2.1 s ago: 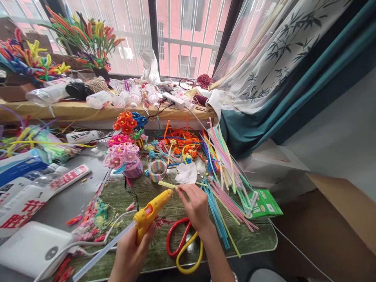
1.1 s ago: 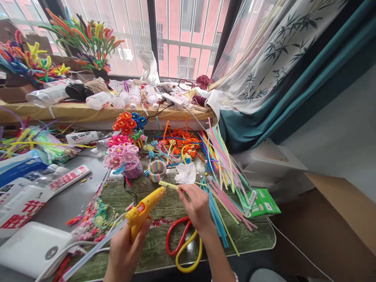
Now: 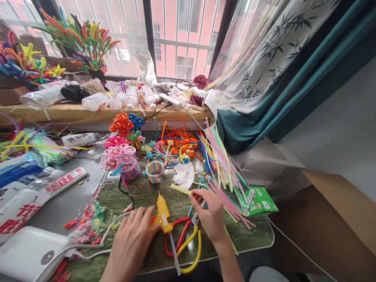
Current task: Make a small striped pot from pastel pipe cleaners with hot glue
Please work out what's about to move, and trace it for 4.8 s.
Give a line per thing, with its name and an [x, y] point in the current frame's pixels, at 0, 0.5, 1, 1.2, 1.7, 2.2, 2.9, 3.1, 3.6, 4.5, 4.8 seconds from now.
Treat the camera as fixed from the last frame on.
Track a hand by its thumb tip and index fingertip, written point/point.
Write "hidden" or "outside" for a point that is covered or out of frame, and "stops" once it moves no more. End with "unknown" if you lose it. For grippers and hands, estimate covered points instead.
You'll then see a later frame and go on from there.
striped pastel pipe cleaner pot: [154, 172] [155, 167] [156, 164] [157, 165] [159, 169] [158, 169] [157, 168] [157, 168] [160, 175] [165, 184] [165, 184]
short pale yellow pipe cleaner: [180, 189] [174, 180] [172, 174] [172, 173] [168, 174] hidden hidden hidden [164, 178] [167, 187] [167, 186]
left hand: [156, 218]/[154, 208] [155, 174]/[157, 175] [158, 173]/[159, 172] [161, 175]/[161, 174] [162, 180]/[167, 176] [164, 179]/[167, 175] [165, 178]/[166, 178] [164, 179]/[167, 178] [158, 173]/[161, 175] [163, 171]/[165, 179] [163, 171]/[165, 179]
right hand: [192, 196]/[189, 196] [182, 182]/[180, 184] [177, 176]/[175, 178] [175, 175]/[173, 177] [170, 176]/[168, 178] [169, 176]/[167, 180] [166, 175]/[166, 178] [166, 175]/[166, 178] [178, 167]/[176, 169] [165, 174]/[169, 178] [165, 180]/[168, 176]

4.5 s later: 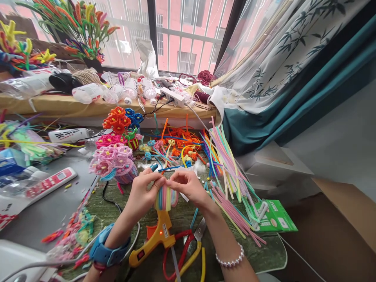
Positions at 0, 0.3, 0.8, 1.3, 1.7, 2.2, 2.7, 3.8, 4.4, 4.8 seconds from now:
right hand: [166, 183]/[170, 186] [166, 190]/[169, 183] [163, 197]/[165, 185] [160, 202]/[165, 185] [160, 211]/[164, 186] [161, 205]/[166, 186] [164, 207]/[165, 185] [163, 204]/[164, 184] [160, 207]/[164, 185] [164, 188]/[172, 189]

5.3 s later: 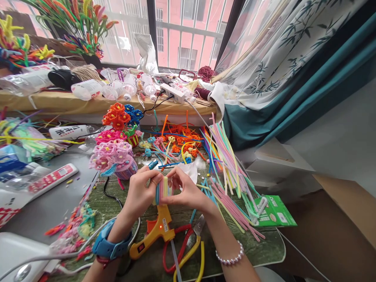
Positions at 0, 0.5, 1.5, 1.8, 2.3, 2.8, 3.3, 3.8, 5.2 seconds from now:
striped pastel pipe cleaner pot: [163, 190] [162, 191] [162, 194] [161, 191] [160, 190] [161, 191] [159, 190] [160, 191] [157, 173]
left hand: [161, 175]/[162, 184] [160, 175]/[161, 184] [161, 176]/[160, 187] [160, 176]/[158, 186] [157, 175]/[158, 183] [157, 175]/[157, 185] [157, 174]/[157, 182] [158, 174]/[160, 184] [157, 198]/[160, 191]
right hand: [160, 204]/[168, 181] [160, 204]/[169, 183] [161, 207]/[163, 186] [159, 208]/[162, 183] [159, 207]/[161, 179] [161, 206]/[161, 181] [158, 208]/[160, 178] [160, 192]/[164, 182] [222, 215]/[220, 214]

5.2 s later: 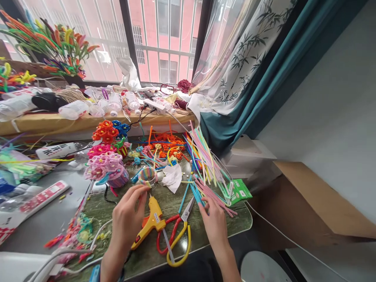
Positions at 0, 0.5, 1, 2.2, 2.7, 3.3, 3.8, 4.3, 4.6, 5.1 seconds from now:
light blue pipe cleaner: hidden hidden [203, 208] [174, 192] [156, 192] [152, 184] [153, 184] [150, 179] [154, 177] [154, 178]
left hand: [147, 194]/[150, 189] [171, 205]/[176, 206] [178, 207]/[183, 210] [172, 192]/[174, 192] [150, 191]/[155, 208] [152, 188]/[153, 205] [152, 188]/[154, 202] [148, 189]/[148, 181] [151, 188]/[151, 178] [148, 191]/[150, 180]
right hand: [203, 203]/[202, 203] [201, 204]/[202, 205] [202, 201]/[204, 208] [196, 189]/[195, 193] [161, 176]/[162, 182] [149, 179]/[151, 184] [148, 179]/[154, 184] [150, 172]/[152, 180] [152, 172]/[154, 180] [154, 172]/[156, 181]

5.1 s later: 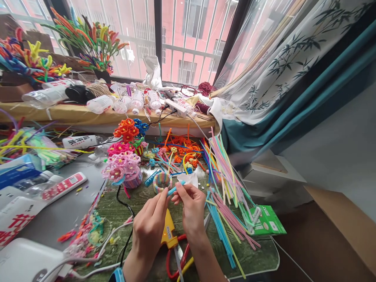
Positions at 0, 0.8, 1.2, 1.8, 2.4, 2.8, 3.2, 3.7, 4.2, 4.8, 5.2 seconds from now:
light blue pipe cleaner: [175, 189] [175, 189] [175, 189] [176, 193] [170, 197] [167, 195] [168, 199] [169, 198] [170, 195] [173, 198] [171, 199]
left hand: [166, 202]/[170, 190] [163, 202]/[168, 194] [160, 203]/[169, 195] [166, 198]/[166, 203] [168, 200]/[168, 203] [166, 200]/[168, 201] [168, 200]/[167, 203] [170, 200]/[169, 199] [168, 198]/[168, 196] [175, 205]/[172, 197] [168, 201]/[168, 196]
right hand: [176, 183]/[176, 192] [179, 182]/[178, 190] [179, 182]/[179, 190] [189, 180]/[185, 183] [170, 200]/[171, 206] [168, 197]/[166, 202] [168, 201]/[165, 205] [169, 200]/[166, 205] [170, 198]/[167, 202] [180, 194]/[179, 194] [181, 205]/[180, 200]

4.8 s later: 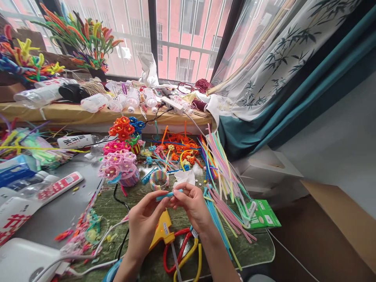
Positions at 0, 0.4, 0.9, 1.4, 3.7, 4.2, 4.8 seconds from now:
yellow hot glue gun: [164, 226] [164, 226] [164, 226] [164, 226] hidden [141, 214] [145, 221]
light blue pipe cleaner: [168, 195] [167, 196] [167, 194] [167, 190] [170, 189] stops
left hand: [170, 201]/[167, 193] [163, 198]/[164, 193] [160, 197]/[162, 193] [146, 202]/[147, 214] unknown
right hand: [174, 191]/[175, 191] [176, 201]/[176, 196] [174, 197]/[174, 195] [176, 194]/[175, 192] [179, 192]/[177, 195] stops

